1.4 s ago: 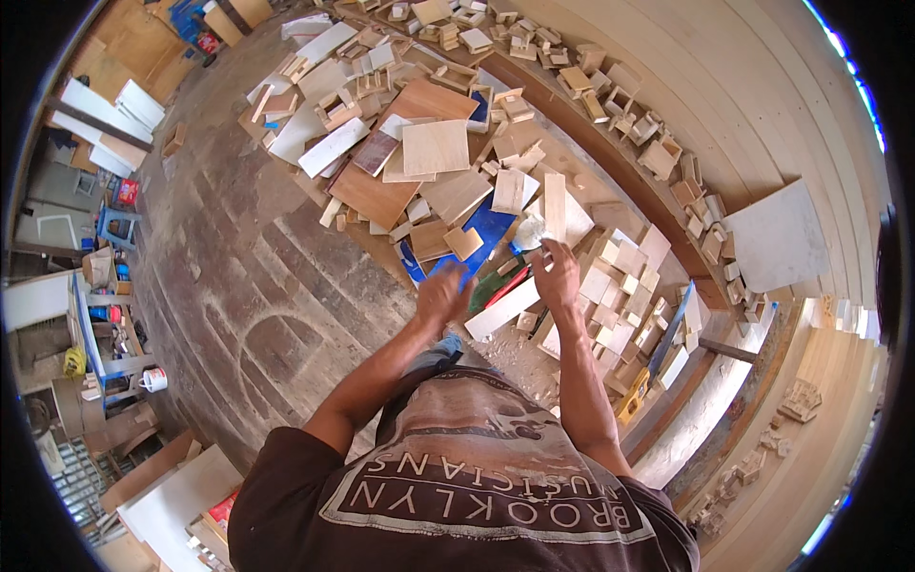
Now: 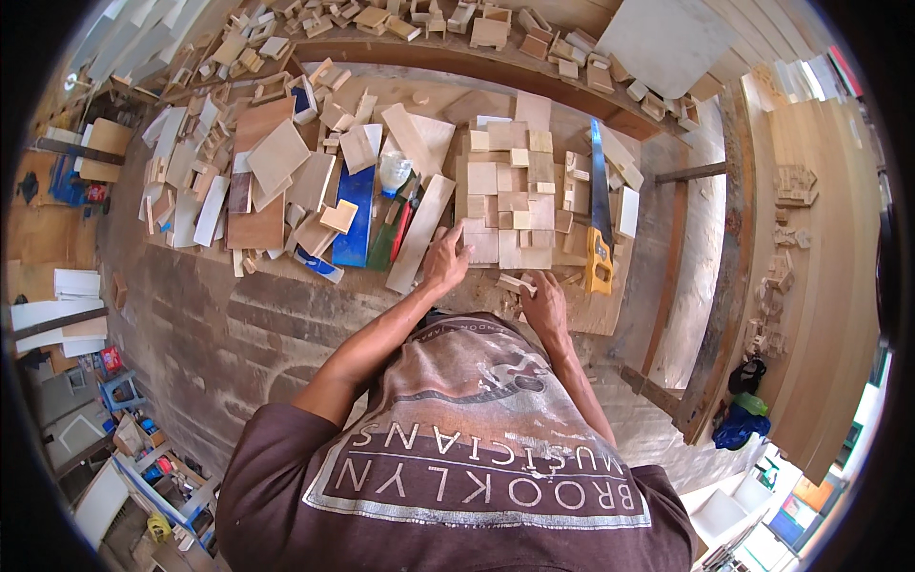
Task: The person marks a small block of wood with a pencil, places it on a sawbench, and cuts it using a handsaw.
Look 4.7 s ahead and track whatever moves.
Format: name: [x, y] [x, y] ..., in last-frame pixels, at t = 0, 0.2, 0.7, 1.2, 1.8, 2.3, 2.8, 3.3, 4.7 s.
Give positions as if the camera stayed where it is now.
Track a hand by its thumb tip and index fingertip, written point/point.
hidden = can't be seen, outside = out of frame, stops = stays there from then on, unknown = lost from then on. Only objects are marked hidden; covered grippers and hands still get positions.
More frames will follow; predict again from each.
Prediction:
small pale wood block: hidden hidden hidden hidden hidden hidden [546, 277] [508, 261] [523, 276]
left hand: [470, 249]/[459, 219] [470, 247]/[460, 218] [464, 248]/[457, 216] [465, 263]/[456, 215] [466, 266]/[455, 215] [466, 265]/[456, 214] [442, 242]/[427, 224] [451, 239]/[443, 226] [442, 242]/[433, 241]
right hand: [524, 289]/[530, 273] [505, 278]/[509, 257] [494, 268]/[492, 247] [496, 267]/[492, 247] [535, 279]/[537, 264] [567, 285]/[568, 285] [543, 276]/[543, 269] [507, 261]/[510, 255] [515, 271]/[517, 267]

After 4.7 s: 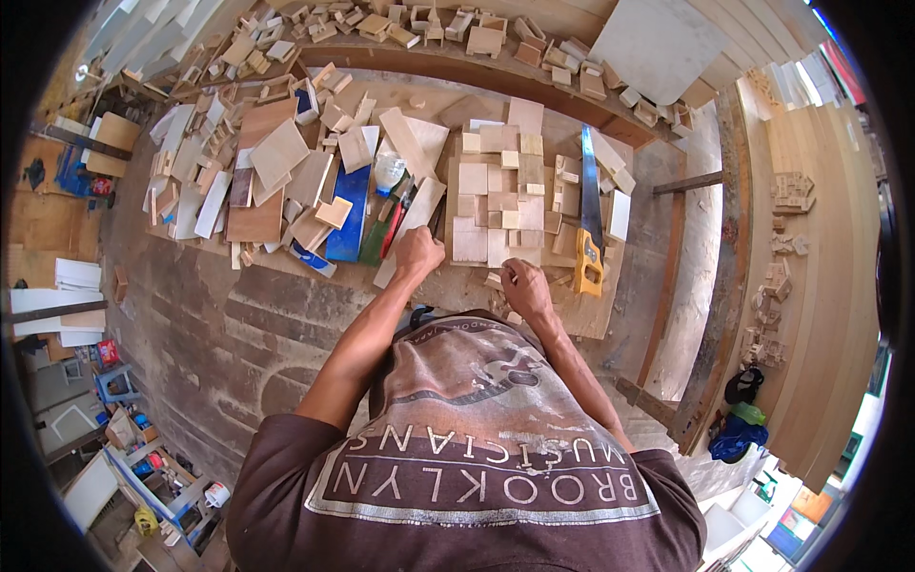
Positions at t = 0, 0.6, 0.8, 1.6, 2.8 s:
dark pencil: hidden [472, 263] [495, 264] [482, 238] [491, 237]
left hand: [434, 242]/[425, 242] [459, 293]/[451, 293] [472, 282]/[462, 282] [444, 278]/[464, 244] [441, 280]/[465, 247]
right hand: [504, 271]/[506, 267] [469, 278]/[467, 254] [482, 255]/[486, 250] [470, 232]/[472, 227] [476, 228]/[475, 223]

